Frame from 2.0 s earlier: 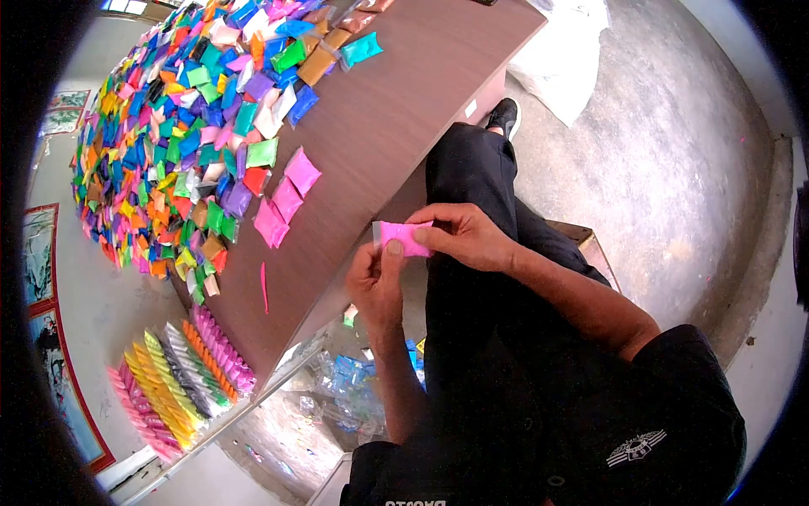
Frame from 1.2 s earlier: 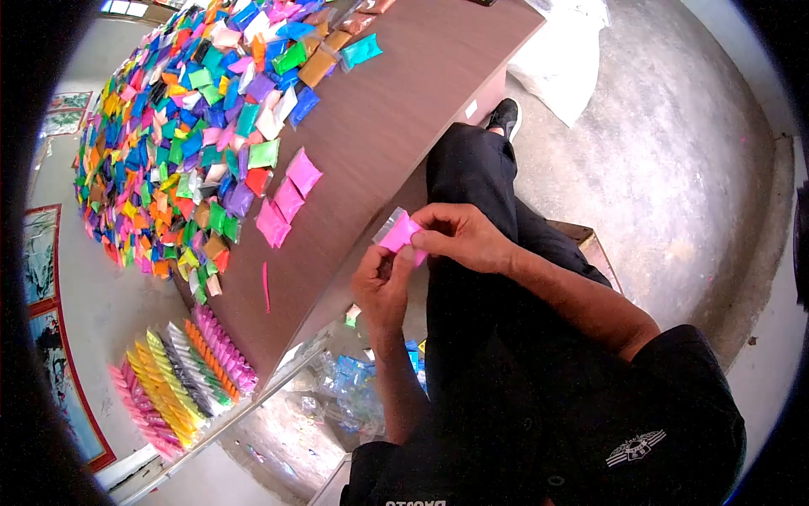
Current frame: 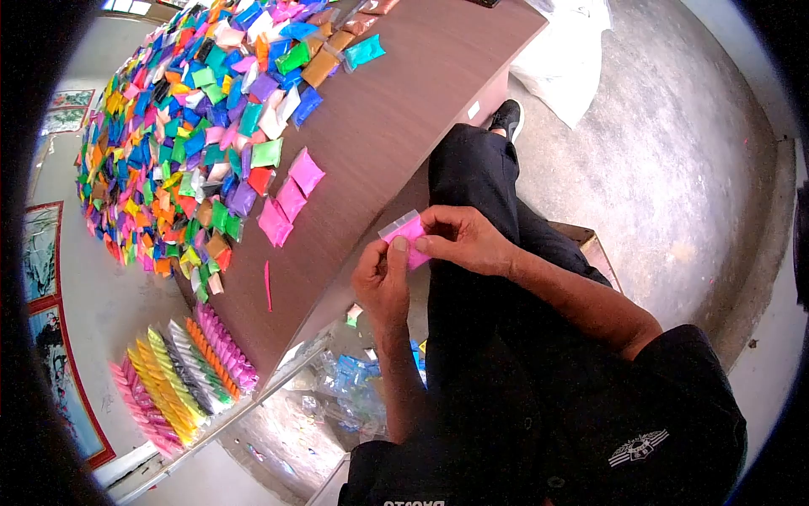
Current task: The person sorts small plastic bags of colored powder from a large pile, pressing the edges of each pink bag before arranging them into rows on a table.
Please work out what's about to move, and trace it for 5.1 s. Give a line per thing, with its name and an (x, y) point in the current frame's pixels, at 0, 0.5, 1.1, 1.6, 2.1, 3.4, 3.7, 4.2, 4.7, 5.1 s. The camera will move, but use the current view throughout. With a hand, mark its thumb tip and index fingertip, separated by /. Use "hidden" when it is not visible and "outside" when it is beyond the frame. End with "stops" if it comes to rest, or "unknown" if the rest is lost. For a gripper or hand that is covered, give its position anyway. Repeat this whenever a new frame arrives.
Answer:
small pink powder bag: (408, 240) (415, 246) (421, 251) (417, 246) (398, 220) (376, 110) stops
left hand: (397, 243)/(397, 238) (399, 243)/(400, 241) (408, 243)/(408, 241) (410, 248)/(409, 237) (395, 223)/(399, 217) (353, 100)/(374, 125) (361, 103)/(375, 125) (370, 108)/(379, 123) (369, 114)/(368, 129) (368, 118)/(369, 121)
right hand: (420, 244)/(413, 237) (421, 238)/(413, 236) (421, 235)/(417, 234) (421, 234)/(418, 231) (405, 206)/(399, 205) (381, 88)/(384, 91) (376, 88)/(379, 97) (390, 90)/(389, 91) (384, 89)/(382, 94) (384, 89)/(384, 97)

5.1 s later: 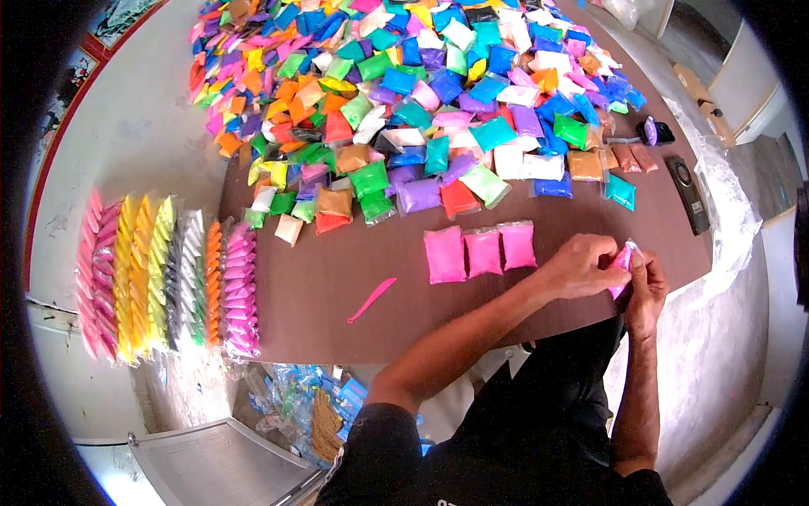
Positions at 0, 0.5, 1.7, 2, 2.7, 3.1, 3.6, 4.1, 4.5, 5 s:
small pink powder bag: (622, 269) (619, 270) (617, 275) (606, 283) (577, 293) (578, 293) (579, 293) (542, 321) (447, 257) (449, 254)
small pink powder bag: (445, 254) (445, 254) (445, 254) (445, 254) (445, 249) (455, 240) (489, 245) stops
left hand: (623, 277)/(610, 268) (623, 275)/(609, 267) (627, 273)/(614, 268) (612, 294)/(602, 284) (464, 264)/(433, 261) (472, 259)/(452, 246) (508, 259)/(490, 250) (539, 342)/(531, 324) (441, 271)/(432, 263) (444, 264)/(435, 256)
right hand: (636, 257)/(628, 259) (636, 259)/(629, 255) (632, 261)/(626, 260) (624, 272)/(619, 267) (593, 285)/(592, 281) (593, 285)/(592, 281) (594, 285)/(594, 282) (565, 318)/(562, 307) (575, 298)/(576, 290) (573, 296)/(576, 291)

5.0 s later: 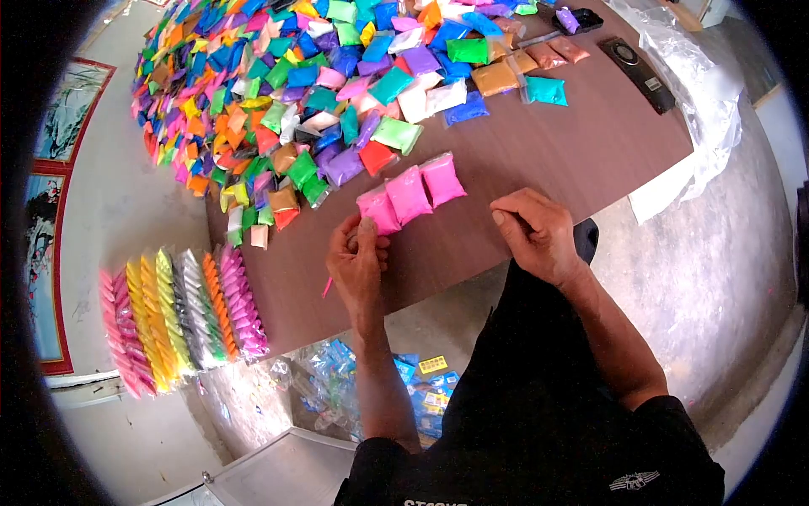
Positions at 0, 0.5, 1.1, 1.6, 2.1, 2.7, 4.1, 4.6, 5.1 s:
small pink powder bag: hidden hidden (259, 183) (250, 182) (233, 219) (496, 306) (509, 303) (496, 310) (493, 310)
left hand: (368, 221)/(366, 216) (345, 234)/(348, 233) (258, 196)/(251, 201) (247, 178)/(242, 184) (209, 226)/(228, 216) (476, 299)/(470, 307) (508, 311)/(506, 304) (508, 321)/(502, 307) (502, 321)/(498, 315)
right hand: (503, 214)/(502, 208) (504, 213)/(502, 208) (501, 207)/(498, 200) (499, 209)/(498, 202) (502, 210)/(499, 203) (496, 294)/(489, 288) (512, 296)/(504, 296) (510, 298)/(503, 300) (505, 305)/(499, 302)

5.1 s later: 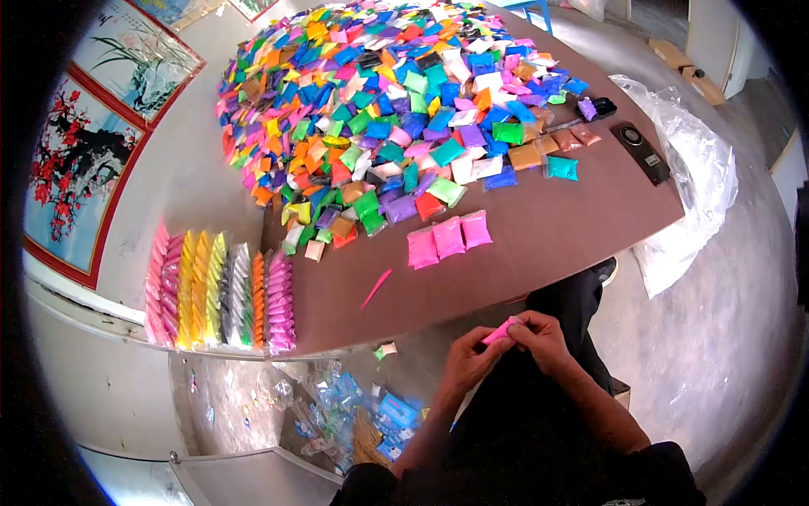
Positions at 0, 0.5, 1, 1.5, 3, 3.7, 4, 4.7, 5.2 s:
small pink powder bag: (501, 333) (507, 331) (507, 329) (508, 330) (579, 328) (555, 315) (555, 304) (492, 336) (491, 350)
left hand: (507, 339)/(504, 338) (508, 337)/(507, 335) (503, 329)/(502, 329) (506, 328)/(506, 331) (574, 334)/(572, 330) (548, 328)/(542, 322) (556, 323)/(550, 322) (485, 341)/(486, 340) (474, 344)/(479, 341)
right hand: (511, 329)/(507, 328) (515, 328)/(510, 331) (517, 321)/(512, 322) (518, 322)/(513, 326) (593, 327)/(587, 323) (563, 311)/(553, 307) (565, 295)/(553, 300) (497, 331)/(492, 327) (494, 347)/(492, 338)

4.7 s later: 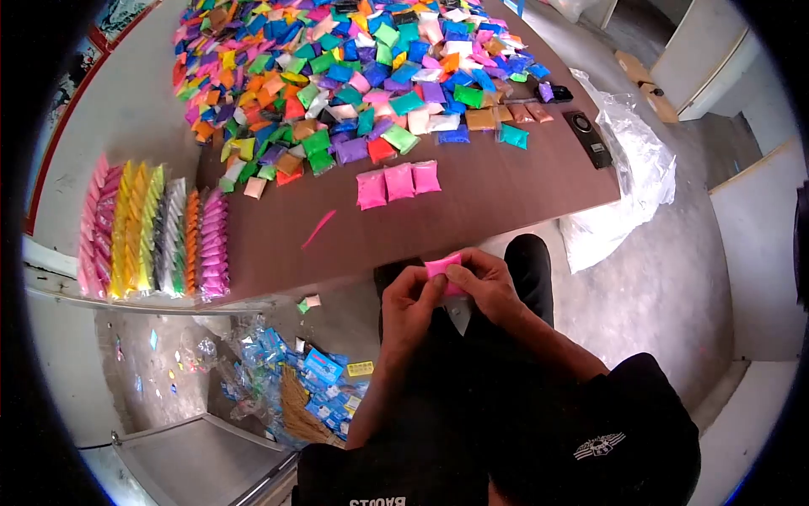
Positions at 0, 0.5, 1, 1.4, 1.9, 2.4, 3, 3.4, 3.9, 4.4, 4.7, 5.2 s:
small pink powder bag: (446, 275) (444, 289) (463, 286) (466, 287) (463, 280) (462, 274) (458, 273) (461, 279) (464, 284) stops
left hand: (441, 278)/(441, 277) (430, 280)/(433, 279) (460, 281)/(460, 280) (464, 285)/(462, 288) (461, 288)/(460, 289) (464, 286)/(464, 290) (462, 285)/(461, 294) (456, 280)/(459, 283) (461, 281)/(462, 283) (460, 285)/(460, 280) (463, 289)/(460, 282) (467, 290)/(465, 287)
right hand: (452, 269)/(445, 266) (447, 285)/(443, 278) (472, 279)/(464, 276) (475, 273)/(467, 275) (471, 278)/(463, 274) (474, 274)/(464, 271) (469, 280)/(460, 273) (469, 284)/(462, 277) (470, 288)/(464, 281) stops

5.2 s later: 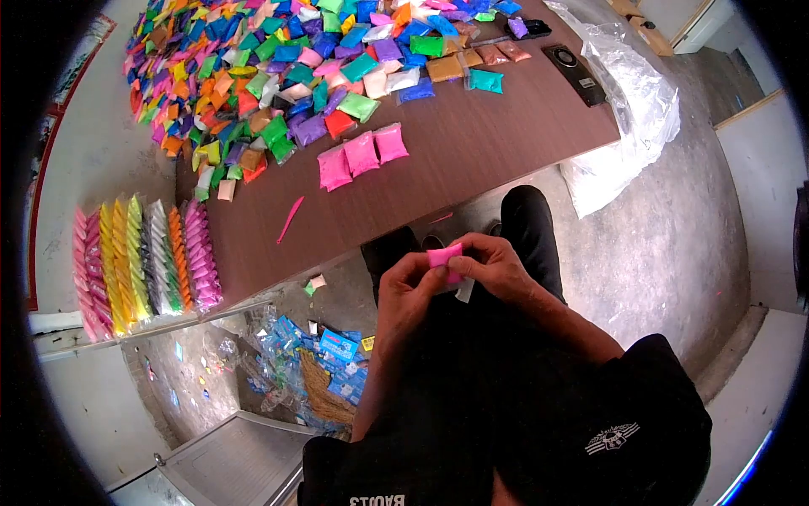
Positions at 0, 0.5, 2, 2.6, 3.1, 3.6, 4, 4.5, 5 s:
small pink powder bag: (446, 262) (458, 267) (441, 264) (436, 270) (422, 265) (387, 266) (361, 270) (339, 274) (358, 273)
left hand: (443, 268)/(444, 262) (443, 273)/(447, 259) (436, 264)/(436, 261) (424, 264)/(427, 262) (415, 271)/(417, 266) (383, 281)/(385, 273) (362, 284)/(363, 277) (340, 287)/(345, 286) (356, 285)/(360, 282)
right hand: (454, 262)/(448, 253) (464, 247)/(452, 246) (452, 252)/(447, 250) (442, 258)/(438, 255) (424, 258)/(417, 254) (392, 259)/(387, 256) (363, 266)/(360, 265) (345, 271)/(339, 267) (363, 271)/(355, 268)

